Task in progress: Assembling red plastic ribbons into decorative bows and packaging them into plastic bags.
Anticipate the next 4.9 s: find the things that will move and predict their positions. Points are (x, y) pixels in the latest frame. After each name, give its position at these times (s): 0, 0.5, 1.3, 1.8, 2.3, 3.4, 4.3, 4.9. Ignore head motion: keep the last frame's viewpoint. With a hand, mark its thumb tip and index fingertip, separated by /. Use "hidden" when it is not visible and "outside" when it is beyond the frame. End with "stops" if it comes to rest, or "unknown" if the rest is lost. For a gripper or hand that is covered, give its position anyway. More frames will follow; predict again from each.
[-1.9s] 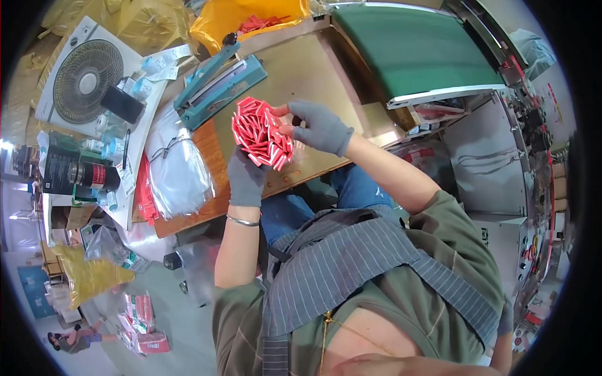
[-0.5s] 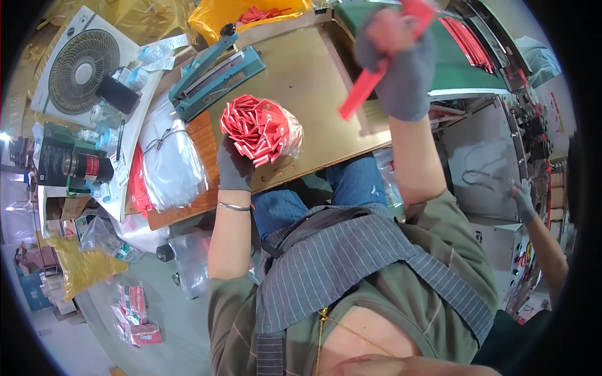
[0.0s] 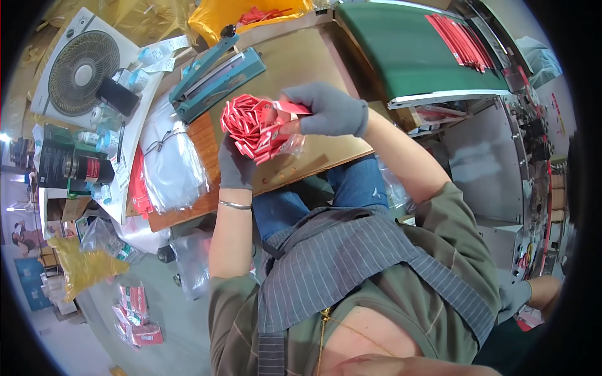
clear bag filled with red strips: (259, 128) (258, 131) (250, 92) (268, 124) (268, 124) (268, 124) (268, 124) (248, 107)
red plastic strip: (290, 108) (288, 122) (342, 85) (249, 90) (228, 107) (231, 102) (309, 99) hidden
left hand: (230, 129)/(241, 113) (234, 128)/(246, 115) (249, 85)/(243, 105) (256, 119)/(262, 128) (234, 115)/(242, 123) (237, 110)/(246, 112) (269, 151)/(257, 143) (192, 112)/(193, 109)
right hand: (287, 131)/(288, 118) (284, 137)/(283, 120) (330, 53)/(330, 54) (240, 76)/(236, 84) (221, 35)/(231, 30) (234, 42)/(241, 43) (298, 110)/(296, 99) (249, 79)/(253, 72)

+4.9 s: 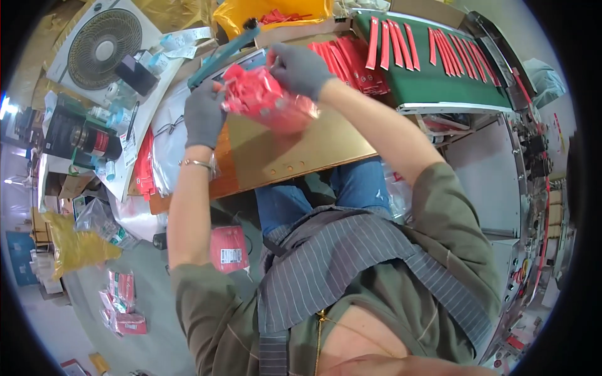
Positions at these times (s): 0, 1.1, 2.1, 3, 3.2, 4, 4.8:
clear bag filled with red strips: (268, 99) (261, 122) (257, 114) (246, 137) stops
teal heat sealer lever: (224, 55) (224, 55) (228, 70) (232, 53) stops
bundle of red strips: (348, 64) (348, 64) (348, 64) (348, 64) (348, 64) (348, 64) (330, 80)
small clear plastic bag: hidden hidden hidden (187, 173) (190, 161) hidden (289, 82)
left hand: (216, 94)/(217, 92) (261, 106)/(258, 94) (241, 91)/(238, 90) (191, 174)/(189, 175) (183, 157)/(186, 161) (270, 77)/(269, 72) (326, 62)/(322, 72)
right hand: (273, 71)/(278, 66) (253, 61)/(257, 60) (258, 41)/(266, 36) (308, 150)/(311, 130) (313, 145)/(317, 127) (387, 39)/(407, 37) (321, 65)/(338, 67)

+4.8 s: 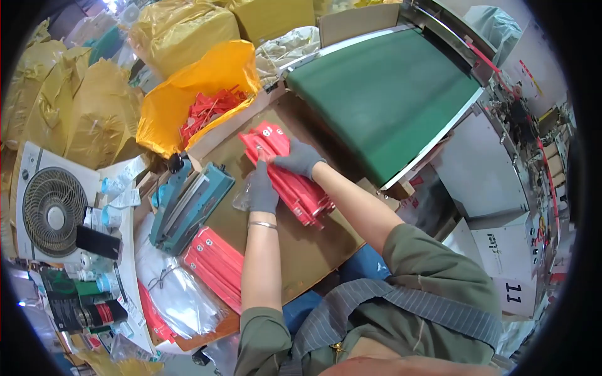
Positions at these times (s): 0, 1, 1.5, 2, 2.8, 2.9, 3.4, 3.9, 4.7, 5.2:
clear bag filled with red strips: (215, 267) (215, 267) (215, 267) (215, 267) (215, 267) (215, 267) (215, 267) (215, 267) (246, 303) (246, 358)
bundle of red strips: (287, 176) (330, 305) (325, 306) (280, 272) (266, 276) (255, 296) (235, 246) (226, 241) (239, 297) (242, 350)
small clear plastic bag: (245, 195) (247, 240) (251, 275) (280, 273) (267, 279) (254, 297) (229, 241) (224, 239) (239, 299) (240, 357)
large clear labelled sack of red packs: outside outside outside outside outside outside outside outside outside (245, 361)
left hand: (274, 156)/(273, 162) (293, 296)/(305, 268) (273, 307)/(277, 305) (234, 254)/(229, 247) (227, 266)/(235, 252) (208, 282)/(202, 258) (214, 237)/(211, 227) (203, 229)/(202, 225) (219, 313)/(226, 298) outside
right hand: (269, 160)/(287, 146) (283, 296)/(266, 288) (308, 276)/(283, 277) (304, 249)/(302, 240) (270, 227)/(273, 192) (257, 258)/(254, 231) (158, 162)/(171, 150) (193, 159)/(197, 156) (244, 300)/(238, 289) (247, 361)/(234, 345)

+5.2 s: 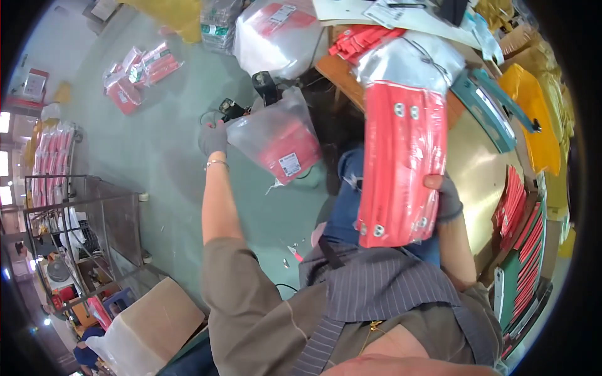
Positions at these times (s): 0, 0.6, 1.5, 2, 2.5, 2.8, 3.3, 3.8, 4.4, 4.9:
clear bag filled with red strips: (403, 169) (265, 113) hidden hidden hidden hidden hidden hidden hidden hidden
bundle of red strips: (403, 162) (262, 106) hidden hidden hidden hidden hidden hidden hidden hidden
small clear plastic bag: (403, 162) (262, 106) hidden hidden hidden hidden hidden hidden hidden hidden
large clear labelled sack of red packs: (277, 139) (271, 156) (280, 134) (314, 140) stops
bundle of red strips: (511, 205) (511, 205) (511, 205) (511, 205) (502, 190) (488, 175) (499, 189) stops
small clear plastic bag: hidden hidden hidden hidden hidden hidden (397, 91) (459, 177) (482, 157) (484, 155)
left hand: (219, 121)/(211, 127) (263, 158)/(261, 171) (245, 145)/(242, 150) (389, 146)/(385, 135) (498, 173)/(489, 161) (494, 171)/(487, 150) (394, 89)/(390, 81) (457, 166)/(454, 168) (485, 143)/(488, 136) (498, 176)/(489, 154)
right hand: (430, 180)/(413, 153) (279, 115)/(284, 93) (336, 133)/(332, 107) (457, 232)/(474, 229) (505, 191)/(519, 206) (504, 180)/(507, 185) (467, 246)/(477, 244) (458, 200)/(457, 193) (527, 238)/(529, 241) (517, 194)/(522, 206)

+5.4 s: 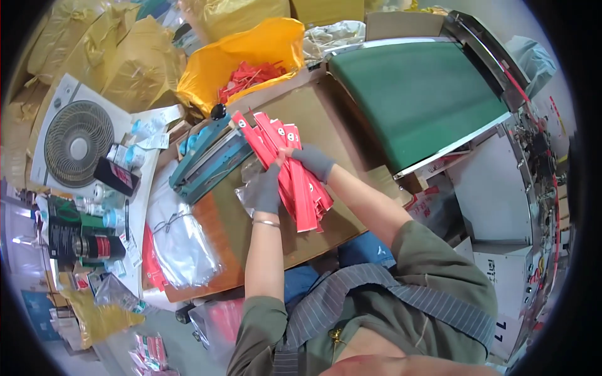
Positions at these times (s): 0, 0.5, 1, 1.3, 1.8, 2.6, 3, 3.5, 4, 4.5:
bundle of red strips: (287, 171) (274, 213) (325, 305) (333, 311) (302, 257) (265, 211) (266, 226) stops
small clear plastic bag: (250, 186) (231, 203) (281, 281) (272, 278) (289, 240) (258, 200) (262, 205) stops
bent red plastic strip: hidden hidden hidden hidden hidden hidden (320, 211) (326, 201) (409, 168) hidden
long red plastic strip: hidden hidden hidden hidden hidden hidden (305, 251) (306, 256) (294, 255) (297, 276)
left hand: (281, 154)/(276, 149) (297, 225)/(276, 191) (251, 254)/(266, 230) (305, 264)/(305, 238) (304, 262)/(282, 271) (275, 218)/(248, 204) (296, 240)/(284, 248) (315, 279)/(317, 286) (285, 238)/(299, 242) (273, 257)/(284, 251)
right hand: (280, 150)/(276, 152) (265, 241)/(260, 174) (289, 263)/(260, 240) (286, 262)/(257, 226) (307, 259)/(303, 222) (294, 213)/(298, 203) (323, 224)/(320, 212) (348, 216)/(344, 202) (393, 181)/(385, 163) (340, 229)/(348, 231)

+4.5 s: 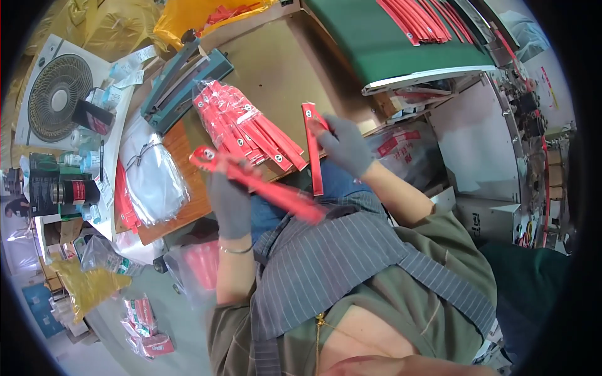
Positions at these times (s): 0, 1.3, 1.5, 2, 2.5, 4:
long red plastic strip: (259, 184) (192, 130) (228, 198) (296, 104) (240, 114) (280, 168)
left hand: (232, 160)/(245, 156) (190, 178)/(208, 155) (213, 160)/(225, 153) (188, 161)/(187, 154) (225, 180)/(233, 173) (190, 169)/(201, 167)
right hand: (306, 135)/(316, 143) (231, 182)/(216, 175) (246, 144)/(236, 120) (248, 145)/(242, 150) (258, 69)/(244, 66) (245, 127)/(241, 136)

